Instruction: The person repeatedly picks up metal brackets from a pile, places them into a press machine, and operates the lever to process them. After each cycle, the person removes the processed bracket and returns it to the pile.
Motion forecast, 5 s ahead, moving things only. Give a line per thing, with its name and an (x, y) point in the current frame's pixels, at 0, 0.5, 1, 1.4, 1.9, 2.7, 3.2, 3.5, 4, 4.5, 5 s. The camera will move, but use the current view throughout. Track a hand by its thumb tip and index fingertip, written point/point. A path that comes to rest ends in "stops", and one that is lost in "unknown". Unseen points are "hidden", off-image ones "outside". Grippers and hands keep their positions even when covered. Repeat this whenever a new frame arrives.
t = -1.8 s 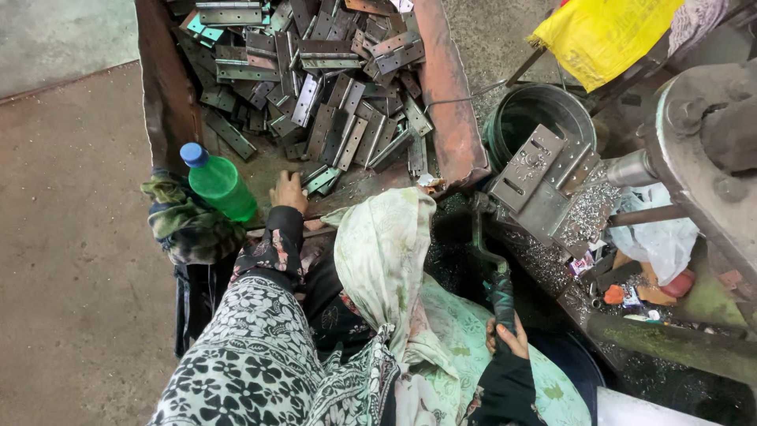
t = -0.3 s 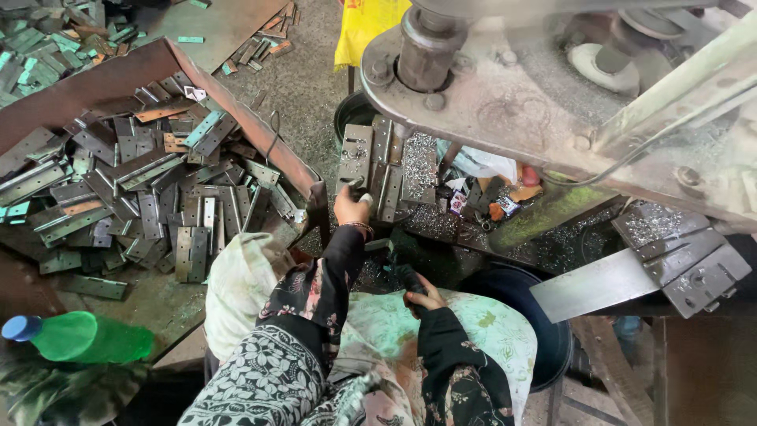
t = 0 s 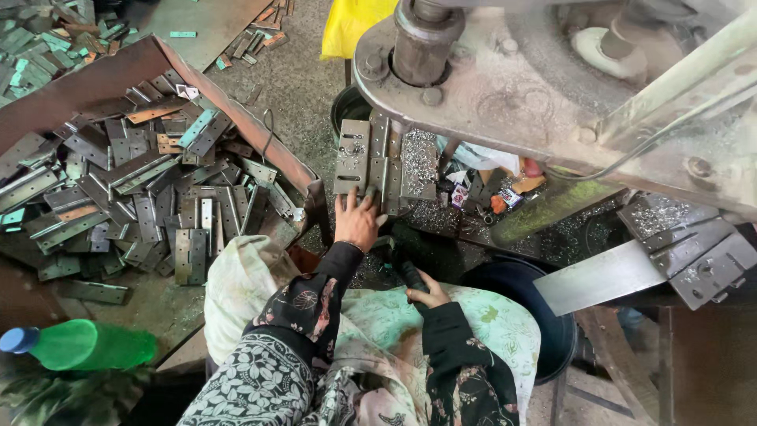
steel hinge bracket: (382, 183) (384, 172) (388, 162) (387, 153) (392, 146) (388, 131) (392, 140) (389, 161) (387, 188) (404, 206) (389, 180)
left hand: (380, 217)/(373, 202) (384, 208)/(376, 201) (390, 194)/(381, 194) (387, 186)/(382, 181) (392, 170)/(387, 166) (386, 155)/(383, 150) (383, 158)/(381, 152) (384, 190)/(376, 183) (374, 212)/(376, 199) (373, 192)/(378, 181) (385, 207)/(376, 187)
right hand: (404, 288)/(408, 262) (396, 288)/(412, 266) (407, 285)/(423, 262) (397, 285)/(414, 262) (407, 285)/(423, 265) (403, 287)/(419, 265) (401, 289)/(417, 265) (406, 288)/(418, 271) (401, 283)/(419, 261) (422, 221)/(429, 212) (403, 219)/(401, 200)

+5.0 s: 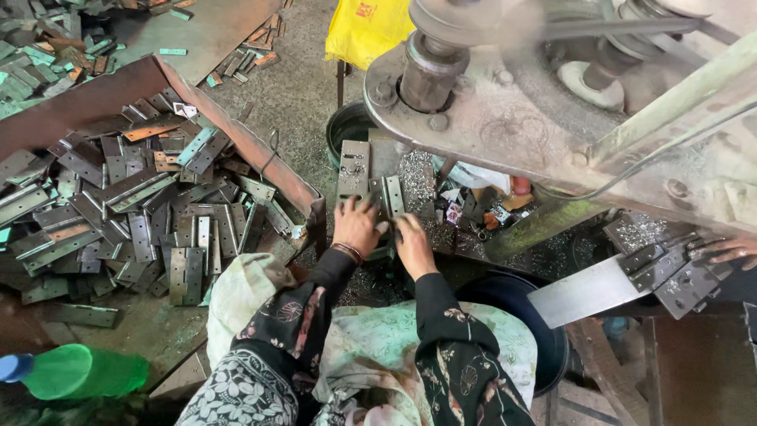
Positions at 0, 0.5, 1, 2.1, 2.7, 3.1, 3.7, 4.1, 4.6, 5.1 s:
press lever with dark wrapped grip: (400, 282) (415, 288) (405, 300) (404, 298) (404, 300) (421, 298) (420, 283) (420, 288) (420, 296) (421, 298)
steel hinge bracket: (387, 199) (386, 195) (386, 194) (387, 168) (388, 157) stops
steel hinge bracket: hidden hidden hidden hidden hidden hidden (176, 281) (176, 272) (346, 191) (386, 203)
left hand: (382, 225)/(373, 205) (377, 225)/(376, 213) (383, 223)/(374, 215) (384, 198)/(378, 193) (381, 190)/(376, 186) (343, 204)/(336, 191) (201, 279)/(172, 274) (190, 272)/(170, 262) (340, 221)/(341, 206) (396, 243)/(402, 227)
right hand: (400, 237)/(398, 218) (414, 306)/(428, 280) (403, 316)/(418, 287) (405, 314)/(416, 289) (406, 319)/(414, 297) (418, 309)/(426, 287) (434, 302)/(438, 284) (429, 305)/(433, 286) (417, 306)/(425, 284) (413, 304)/(422, 284)

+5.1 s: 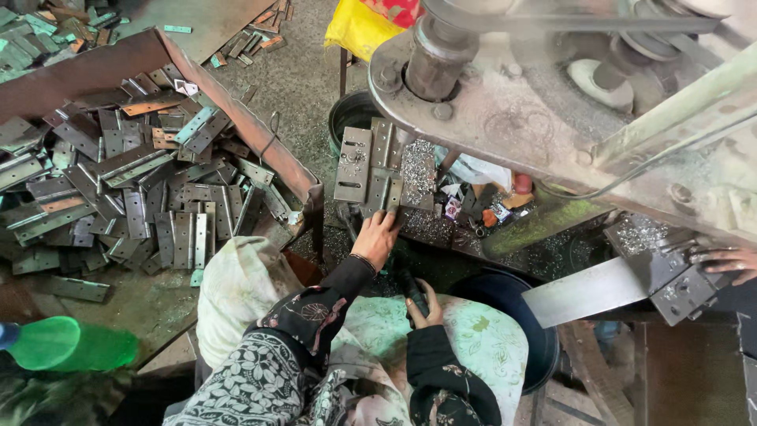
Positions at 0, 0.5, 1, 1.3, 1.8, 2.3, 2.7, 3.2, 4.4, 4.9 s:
press lever with dark wrapped grip: (414, 291) (407, 287) (401, 291) (399, 291) (407, 287) (403, 290) (397, 290) (403, 285) (396, 274) (396, 274)
steel hinge bracket: (384, 194) (382, 190) (382, 182) (385, 170) (389, 164) (389, 155) (389, 150) (388, 163) (411, 204) (382, 191)
left hand: (391, 235)/(399, 219) (369, 216)/(368, 210) (377, 211)/(368, 206) (378, 197)/(372, 198) (380, 190)/(377, 187) (380, 177)/(378, 173) (380, 166)/(377, 163) (379, 193)/(373, 185) (372, 194)/(375, 180) (379, 224)/(372, 214)
right hand: (406, 297)/(416, 277) (402, 304)/(416, 278) (395, 306)/(413, 284) (396, 308)/(415, 284) (407, 306)/(428, 280) (413, 309)/(431, 285) (400, 311)/(417, 289) (405, 308)/(418, 290) (424, 217)/(432, 209) (392, 250)/(399, 227)

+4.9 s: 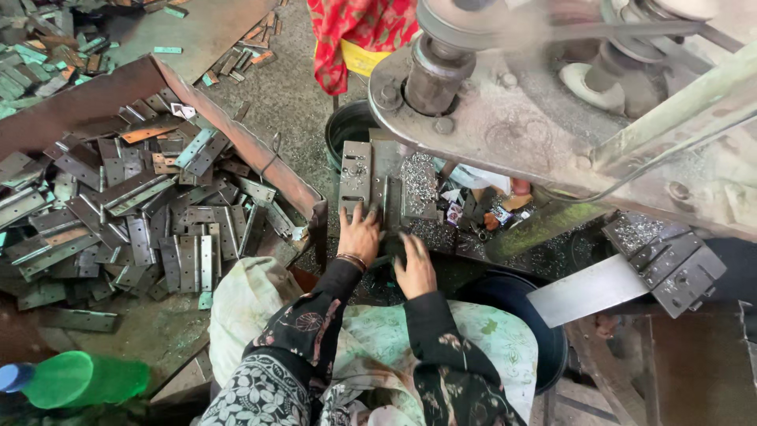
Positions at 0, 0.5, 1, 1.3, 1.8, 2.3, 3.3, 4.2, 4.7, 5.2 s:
press lever with dark wrapped grip: (400, 278) (408, 300) (407, 301) (408, 302) (405, 302) (406, 300) (411, 303) (413, 288) (416, 295) (427, 302)
steel hinge bracket: (384, 202) (386, 195) (387, 194) (388, 194) (386, 180) (390, 166) (386, 159) stops
steel hinge bracket: hidden hidden hidden hidden hidden hidden hidden (184, 252) (224, 217) (380, 198)
left hand: (383, 234)/(375, 225) (385, 230)/(378, 216) (387, 224)/(377, 218) (385, 222)/(376, 218) (379, 212)/(375, 206) (386, 195)/(382, 191) (370, 207)/(366, 196) (209, 266)/(195, 253) (227, 227)/(208, 206) (383, 244)/(387, 212)
right hand: (397, 260)/(403, 237) (403, 312)/(422, 289) (407, 313)/(422, 285) (405, 316)/(422, 288) (403, 316)/(418, 292) (406, 316)/(421, 290) (409, 312)/(424, 284) (436, 307)/(443, 288) (422, 308)/(429, 287) (408, 307)/(419, 286)

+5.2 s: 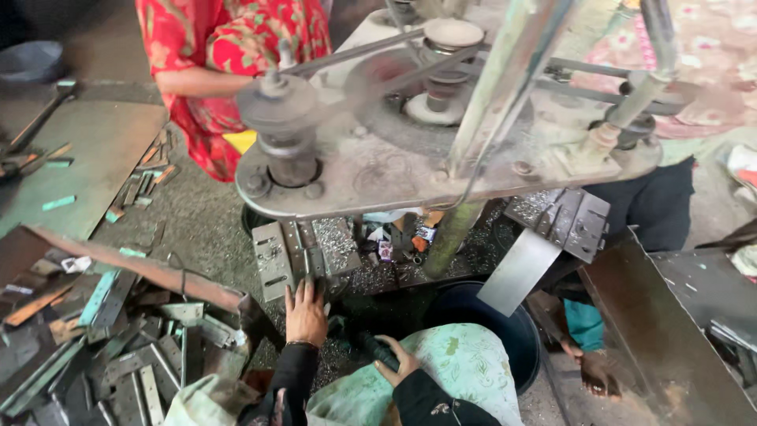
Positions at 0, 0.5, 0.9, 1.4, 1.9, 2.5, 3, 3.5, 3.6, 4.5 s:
steel hinge bracket: (307, 267) (309, 266) (313, 266) (313, 266) (315, 264) (311, 250) (308, 234) (309, 236) (308, 233) (310, 245)
left hand: (328, 309)/(320, 277) (325, 304)/(324, 287) (315, 297)/(310, 290) (318, 296)/(314, 286) (319, 293)/(311, 277) (318, 272)/(308, 269) (313, 257)/(310, 253) (316, 269)/(311, 263) (314, 267)/(308, 259) (321, 280)/(313, 280)
right hand: (374, 360)/(376, 334) (372, 360)/(374, 329) (378, 361)/(380, 325) (379, 363)/(384, 331) (373, 367)/(380, 333) (376, 369)/(384, 335) (381, 367)/(384, 334) (383, 367)/(387, 337) (387, 364)/(389, 334) (389, 361)/(393, 335)

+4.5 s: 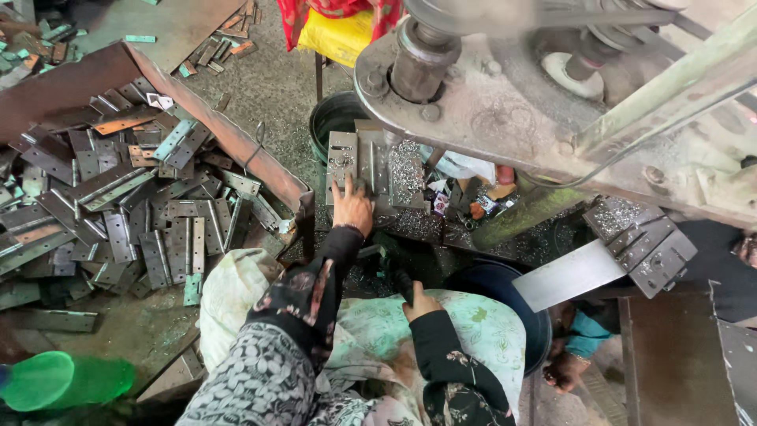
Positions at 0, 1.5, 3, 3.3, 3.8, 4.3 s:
steel hinge bracket: (373, 169) (376, 206) (372, 173) (373, 169) (376, 158) (375, 147)
left hand: (371, 206)/(362, 203) (357, 206)/(350, 184) (372, 199)/(363, 194) (372, 196)/(366, 191) (372, 183)/(367, 175) (371, 176)/(365, 169)
right hand: (404, 304)/(415, 283) (395, 233)/(390, 210) (392, 307)/(407, 284) (402, 308)/(416, 283) (397, 307)/(413, 281) (390, 305)/(406, 278)

